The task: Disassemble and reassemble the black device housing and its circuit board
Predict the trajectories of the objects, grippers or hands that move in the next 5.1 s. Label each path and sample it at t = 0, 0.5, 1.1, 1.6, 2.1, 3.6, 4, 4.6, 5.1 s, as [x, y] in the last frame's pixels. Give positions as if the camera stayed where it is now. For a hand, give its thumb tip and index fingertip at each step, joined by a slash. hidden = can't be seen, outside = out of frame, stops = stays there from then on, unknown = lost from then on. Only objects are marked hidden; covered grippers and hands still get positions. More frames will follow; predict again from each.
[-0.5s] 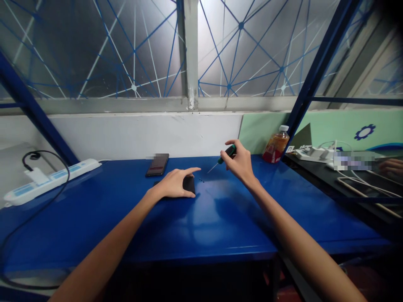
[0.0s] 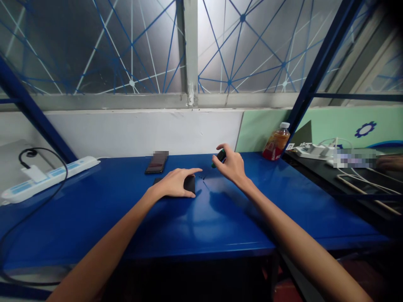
black device housing: [186, 185] [181, 190] [181, 190] [181, 190] [181, 190] [182, 174] stops
left hand: [196, 196]/[203, 170] [200, 187]/[202, 175] [198, 176]/[197, 176] [198, 175]/[197, 176] [197, 175]/[197, 177] [191, 181]/[195, 157] [190, 179]/[194, 155] stops
right hand: [215, 157]/[217, 150] [217, 155]/[219, 150] [220, 150]/[222, 146] [220, 150]/[222, 146] [219, 150]/[221, 146] [222, 146]/[225, 145] [222, 146]/[225, 143] [223, 148]/[224, 139] [222, 146]/[225, 139]

